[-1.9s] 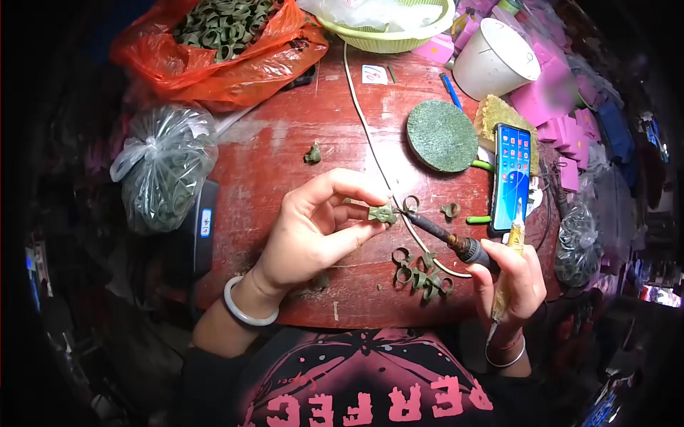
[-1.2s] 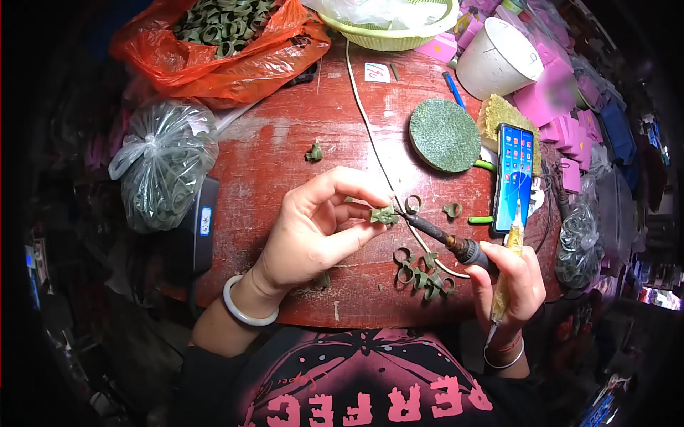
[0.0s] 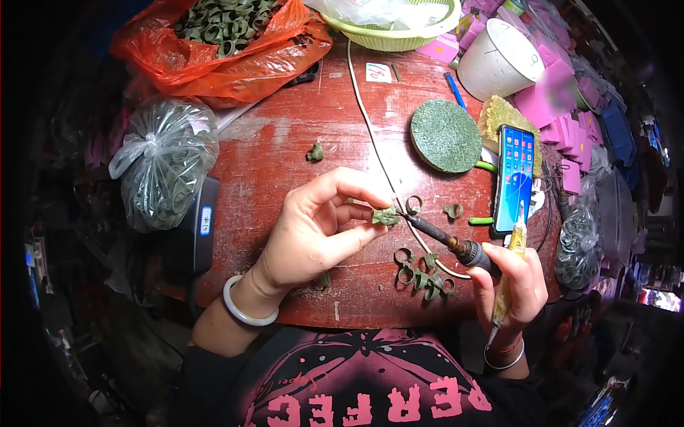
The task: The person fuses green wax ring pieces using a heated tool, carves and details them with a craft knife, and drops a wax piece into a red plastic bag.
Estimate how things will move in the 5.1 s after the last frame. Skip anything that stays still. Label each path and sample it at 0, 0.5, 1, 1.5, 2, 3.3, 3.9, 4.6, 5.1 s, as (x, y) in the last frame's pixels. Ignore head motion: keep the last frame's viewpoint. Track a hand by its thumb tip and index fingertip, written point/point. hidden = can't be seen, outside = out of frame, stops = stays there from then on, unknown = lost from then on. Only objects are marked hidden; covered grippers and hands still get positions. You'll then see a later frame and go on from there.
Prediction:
soldering iron with dark handle: (467, 252) (465, 252) (494, 200) (485, 234) (468, 247) (468, 248) (483, 249) stops
yellow-handled craft knife: (509, 267) (508, 267) (519, 246) (524, 261) (512, 265) (511, 264) (543, 256) (535, 255) (537, 253)
right hand: (464, 268)/(491, 247) (463, 268)/(490, 247) (503, 219)/(516, 208) (486, 250)/(505, 235) (470, 263)/(493, 243) (469, 264)/(492, 244) (490, 265)/(513, 246) stops

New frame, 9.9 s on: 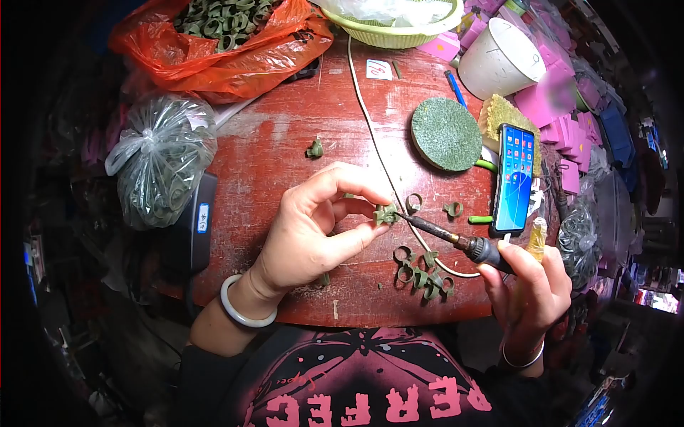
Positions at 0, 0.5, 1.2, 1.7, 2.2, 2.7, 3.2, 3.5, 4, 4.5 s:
soldering iron with dark handle: (479, 249) (482, 250) (497, 196) (559, 203) (562, 202) (557, 209) stops
yellow-handled craft knife: (535, 253) (537, 253) (523, 242) (559, 241) (556, 233) (547, 233) (530, 242) (528, 246) (517, 256) (476, 258)
green wax ring: (386, 214) (386, 215) (383, 211) (377, 209) (381, 206) (380, 206) (366, 194) (357, 185) (358, 187) (365, 206)
right hand: (480, 266)/(508, 245) (484, 266)/(511, 245) (511, 218)/(518, 201) (550, 216)/(559, 205) (557, 220)/(566, 208) (548, 212)/(555, 192) (522, 218)/(531, 192) (515, 222)/(522, 195) (498, 234)/(506, 202) (446, 270)/(449, 222)

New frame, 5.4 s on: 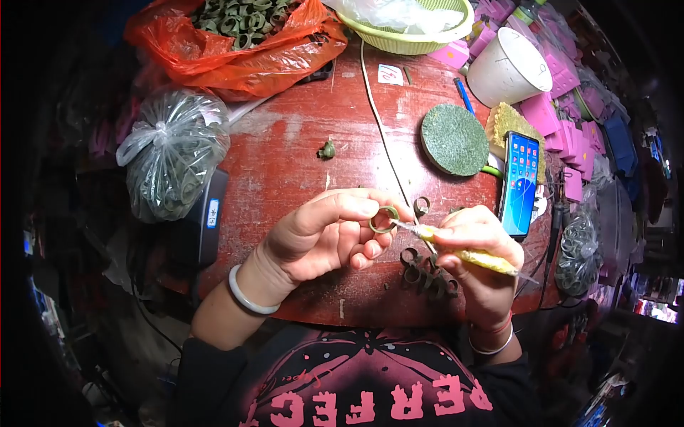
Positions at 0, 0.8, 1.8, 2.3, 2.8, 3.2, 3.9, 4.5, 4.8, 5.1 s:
yellow-handled craft knife: (472, 255) (472, 254) (490, 251) (480, 260) (473, 264) (491, 259) (471, 260) (480, 257) stops
green wax ring: (384, 219) (383, 215) (391, 219) (392, 216) (394, 215) (391, 215) (400, 229) (392, 224) (393, 225) (388, 223)
left hand: (366, 202)/(404, 213) (367, 196)/(402, 212) (385, 225)/(402, 209) (386, 232)/(402, 208) (387, 236)/(401, 205) (389, 238)/(402, 205) (393, 235)/(409, 218) (383, 202)/(405, 213) stops
right hand: (434, 262)/(439, 231) (436, 258)/(441, 229) (487, 268)/(451, 211) (448, 264)/(445, 235) (443, 270)/(445, 240) (451, 264)/(462, 233) (429, 266)/(432, 243) (436, 258)/(442, 233) stops

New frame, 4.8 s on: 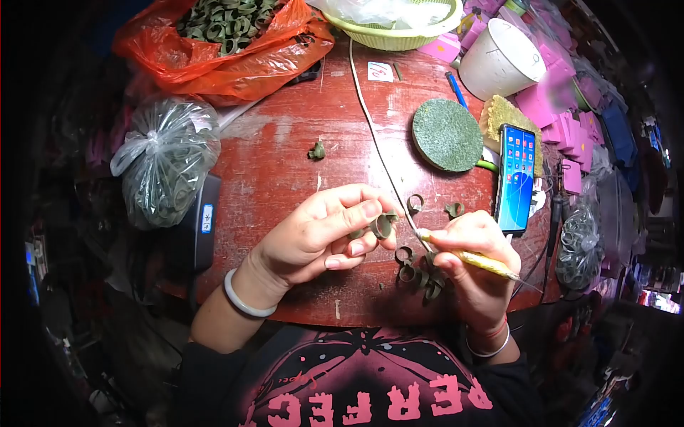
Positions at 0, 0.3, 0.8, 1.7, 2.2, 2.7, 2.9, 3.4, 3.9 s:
yellow-handled craft knife: (472, 257) (472, 254) (442, 221) (464, 275) (477, 266) (480, 253) (474, 262) (358, 161) (403, 183)
green wax ring: (383, 225) (377, 223) (369, 222) (355, 219) (349, 219) (343, 220) (344, 223) (293, 175) (333, 190)
green wax ring: (415, 203) (415, 203) (415, 204) (388, 223) (391, 225) (392, 227) (391, 227) (289, 188) hidden
green wax ring: (316, 152) (316, 152) (316, 152) (316, 152) (316, 152) (316, 152) (316, 152) (339, 168) (365, 187)
left hand: (371, 202)/(395, 213) (367, 198)/(393, 209) (357, 188)/(375, 194) (381, 240)/(391, 205) (386, 238)/(392, 213) (380, 239)/(386, 219) (381, 236)/(384, 219) (288, 135)/(315, 132) (365, 203)/(362, 172)
right hand: (427, 261)/(432, 232) (427, 258)/(432, 229) (433, 214)/(431, 195) (430, 280)/(434, 245) (439, 266)/(444, 241) (449, 248)/(450, 228) (437, 255)/(437, 234) (344, 167)/(337, 143) (386, 207)/(375, 172)

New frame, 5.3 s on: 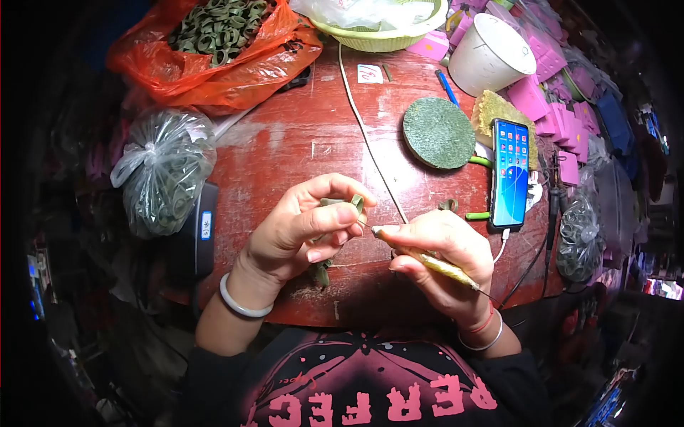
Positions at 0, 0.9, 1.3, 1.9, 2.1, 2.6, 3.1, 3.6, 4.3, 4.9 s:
yellow-handled craft knife: (432, 260) (440, 254) (441, 266) (441, 259) (445, 268) (456, 267) (558, 233) (560, 232) (432, 231) (462, 272)
green wax ring: (357, 204) (359, 209) (359, 213) (357, 215) (356, 216) (352, 212) (360, 221) (349, 210) (358, 200) (365, 214)
left hand: (347, 211)/(362, 200) (347, 217)/(359, 204) (349, 221)/(360, 201) (345, 222)/(360, 206) (346, 223)/(361, 206) (338, 225)/(363, 207) (353, 239)/(374, 214) (340, 218)/(359, 204) (342, 204)/(365, 200) (355, 230)/(371, 206)
right hand: (392, 263)/(391, 232) (397, 261)/(397, 227) (394, 269)/(395, 232) (398, 272)/(398, 234) (397, 271)/(402, 233) (415, 272)/(425, 238) (553, 208)/(551, 195) (557, 213)/(561, 202) (395, 238)/(396, 207) (432, 287)/(431, 232)

